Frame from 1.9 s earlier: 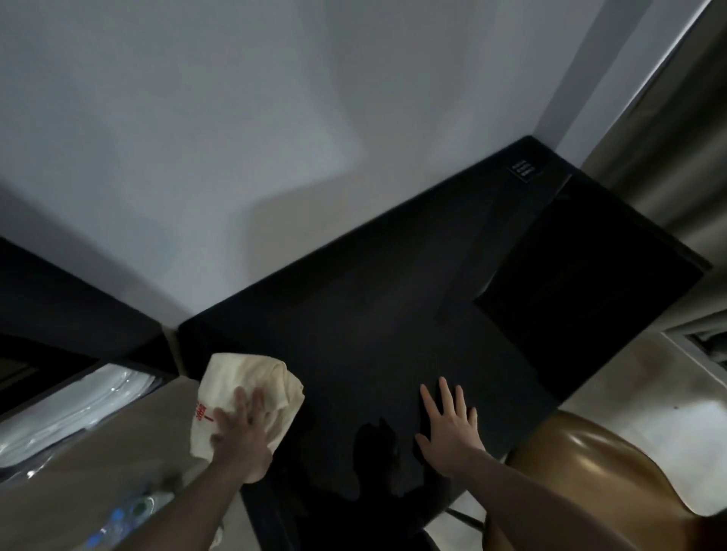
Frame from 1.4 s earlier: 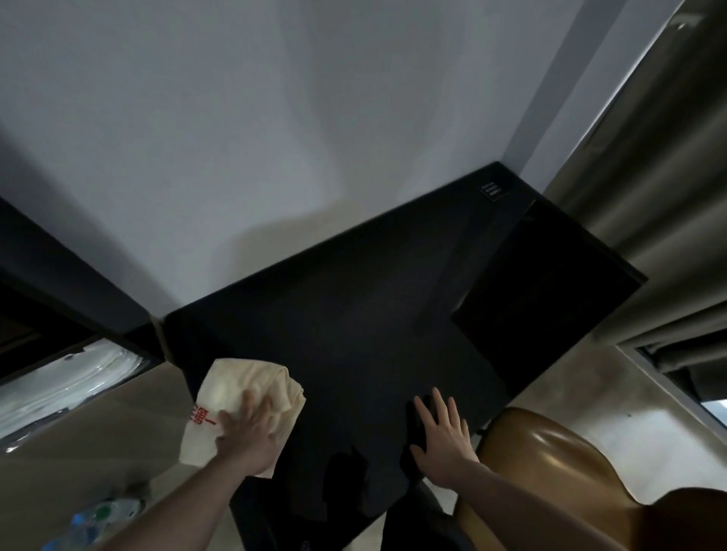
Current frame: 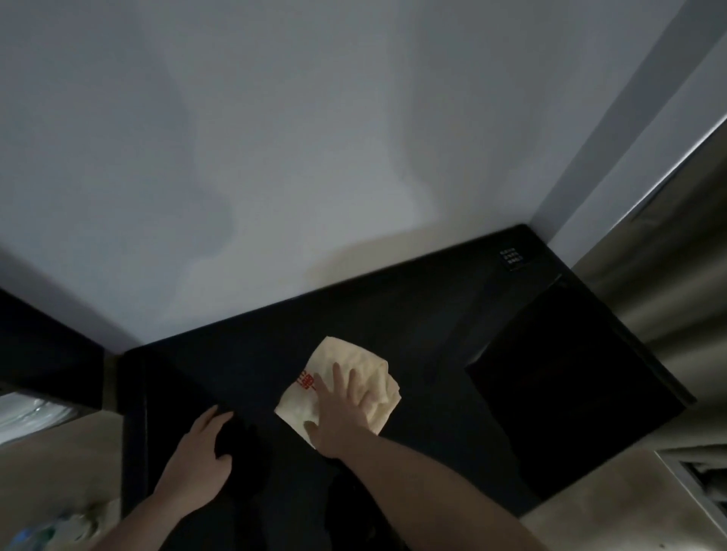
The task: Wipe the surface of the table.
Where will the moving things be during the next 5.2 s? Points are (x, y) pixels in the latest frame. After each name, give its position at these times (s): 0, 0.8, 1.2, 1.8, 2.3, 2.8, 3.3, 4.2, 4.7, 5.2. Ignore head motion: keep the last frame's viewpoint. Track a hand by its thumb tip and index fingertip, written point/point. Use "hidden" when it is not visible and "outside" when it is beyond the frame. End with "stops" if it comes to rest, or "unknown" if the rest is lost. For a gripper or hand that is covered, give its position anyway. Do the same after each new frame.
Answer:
cream cloth with red lettering: (338, 390) (509, 319) (551, 292) (573, 334) (553, 268) (552, 295) (531, 259) (422, 287) (363, 305) (393, 284)
left hand: (224, 457)/(228, 412) (407, 345)/(406, 310) (431, 352)/(434, 301) (427, 355)/(422, 301) (426, 353)/(423, 294) (429, 353)/(426, 293) (424, 354)/(423, 294) (305, 376)/(280, 325) (219, 406)/(182, 357) (218, 407)/(184, 357)
right hand: (308, 421)/(319, 372) (479, 313)/(505, 300) (519, 285)/(547, 277) (533, 324)/(569, 317) (518, 260)/(547, 254) (523, 305)/(541, 288) (497, 257)/(518, 247) (383, 298)/(399, 276) (335, 322)/(352, 296) (358, 290)/(383, 273)

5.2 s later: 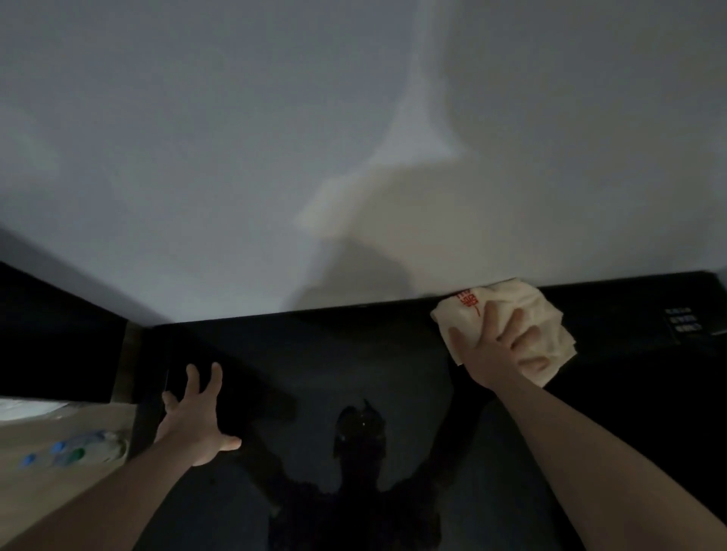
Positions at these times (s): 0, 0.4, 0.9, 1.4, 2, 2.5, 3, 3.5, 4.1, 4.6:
cream cloth with red lettering: (504, 331) (477, 338) (278, 362) (228, 376) (233, 382) (190, 444) (208, 429) (411, 365) (509, 372) (498, 361)
left hand: (242, 438)/(214, 359) (242, 436)/(213, 359) (134, 431)/(160, 376) (206, 406)/(230, 364) (274, 422)/(262, 360) (221, 495)/(223, 422) (258, 461)/(252, 403) (455, 399)/(440, 359) (437, 417)/(443, 375) (449, 423)/(424, 352)
right hand: (452, 326)/(490, 306) (421, 330)/(459, 312) (230, 377)/(260, 336) (309, 476)/(349, 421) (364, 508)/(414, 465) outside/(411, 492) outside/(497, 499) (603, 493)/(630, 443) (542, 427)/(567, 374) (486, 371)/(481, 328)

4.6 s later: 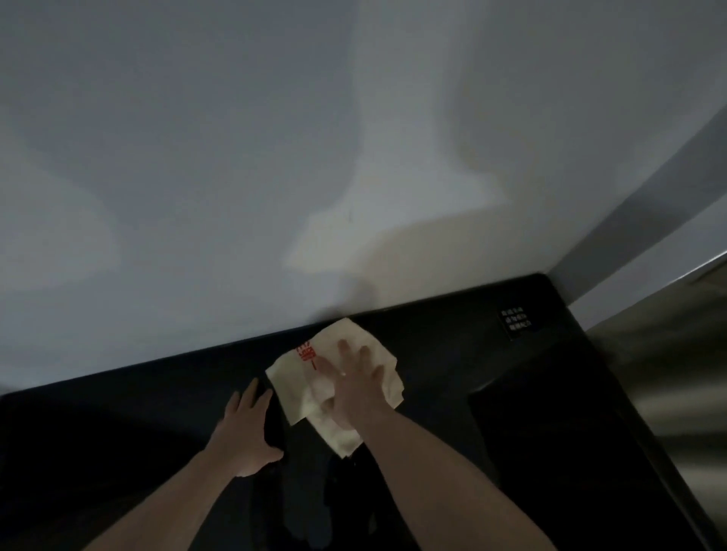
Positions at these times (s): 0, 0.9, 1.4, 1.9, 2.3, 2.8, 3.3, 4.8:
cream cloth with red lettering: (336, 381) (524, 310) (460, 333) (315, 365) (309, 370) (267, 381) (88, 426) (346, 425)
left hand: (286, 448)/(269, 382) (349, 407)/(313, 340) (328, 424)/(306, 364) (74, 533)/(32, 455) (62, 547)/(27, 457) (57, 546)/(31, 452) outside (212, 524)/(224, 437)
right hand: (323, 392)/(320, 351) (494, 304)/(522, 288) (425, 338)/(446, 312) (260, 380)/(291, 342) (283, 361)/(329, 324) (229, 372)/(287, 341) (46, 429)/(108, 379) (325, 422)/(360, 384)

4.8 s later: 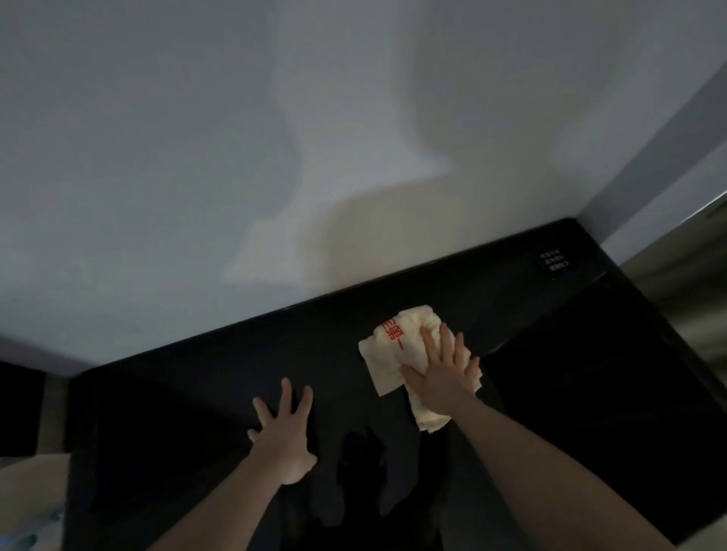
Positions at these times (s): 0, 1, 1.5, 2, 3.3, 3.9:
cream cloth with red lettering: (419, 364) (535, 322) (579, 271) (574, 313) (381, 398) (141, 470)
left hand: (315, 459)/(308, 385) (415, 382)/(401, 317) (421, 372)/(409, 303) (411, 389)/(383, 339) (408, 422)/(395, 370) (157, 481)/(144, 435)
right hand: (401, 363)/(425, 327) (520, 319)/(549, 298) (565, 260)/(595, 253) (557, 307)/(593, 310) (443, 427)/(462, 394) outside/(308, 502)

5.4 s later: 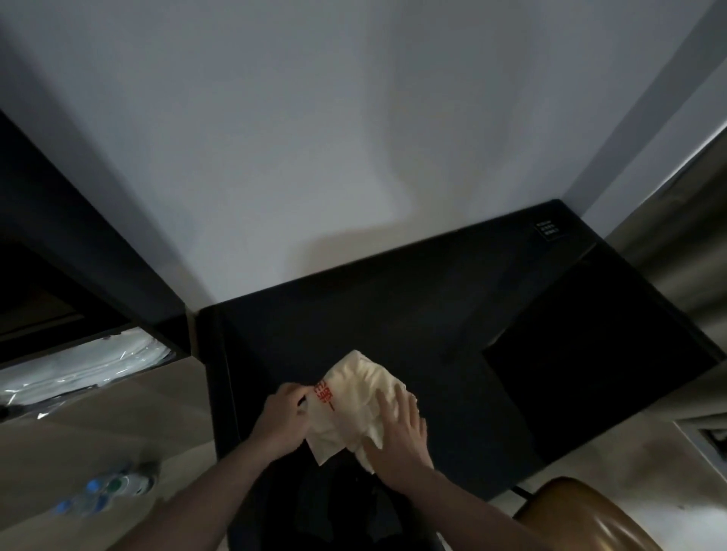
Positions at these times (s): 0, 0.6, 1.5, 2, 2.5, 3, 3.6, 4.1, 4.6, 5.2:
cream cloth with red lettering: (356, 407) (388, 390) (482, 363) (521, 331) (575, 265) (595, 247) (633, 285) (627, 266) (597, 312) (561, 336)
left hand: (308, 405)/(312, 390) (291, 412)/(302, 386) (389, 390)/(390, 364) (432, 348)/(429, 327) (500, 309)/(482, 274) (500, 316)/(484, 273) (501, 316)/(485, 272) (503, 314)/(485, 272) (450, 371)/(433, 328) (396, 406)/(384, 359)
right hand: (362, 430)/(384, 383) (365, 416)/(377, 365) (450, 381)/(463, 344) (495, 339)/(506, 312) (550, 266)/(561, 251) (571, 247)/(583, 237) (597, 277)/(619, 272) (595, 264)/(616, 255) (562, 311)/(581, 297) (524, 341)/(544, 321)

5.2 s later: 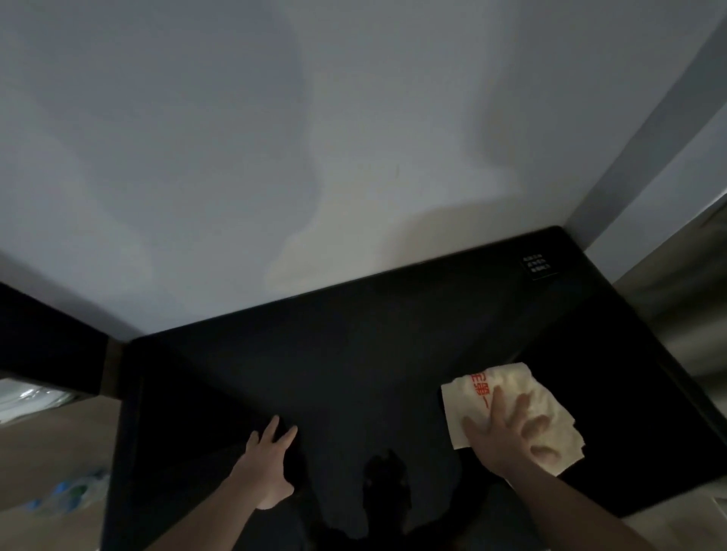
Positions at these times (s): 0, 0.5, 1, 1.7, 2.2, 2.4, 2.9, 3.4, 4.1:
cream cloth with red lettering: (511, 416) (501, 391) (319, 454) (202, 509) (187, 509) (151, 526) outside outside (336, 518)
left hand: (289, 484)/(294, 420) (293, 467)/(297, 410) (159, 509)/(181, 448) (207, 520)/(224, 465) (192, 526)/(205, 465) (145, 547)/(165, 482) outside outside (218, 501)/(226, 487)
right hand: (463, 416)/(497, 390) (455, 386)/(486, 368) (271, 459)/(307, 423) (278, 546)/(310, 491) outside/(316, 510) outside/(296, 520) outside outside (295, 526)/(334, 464)

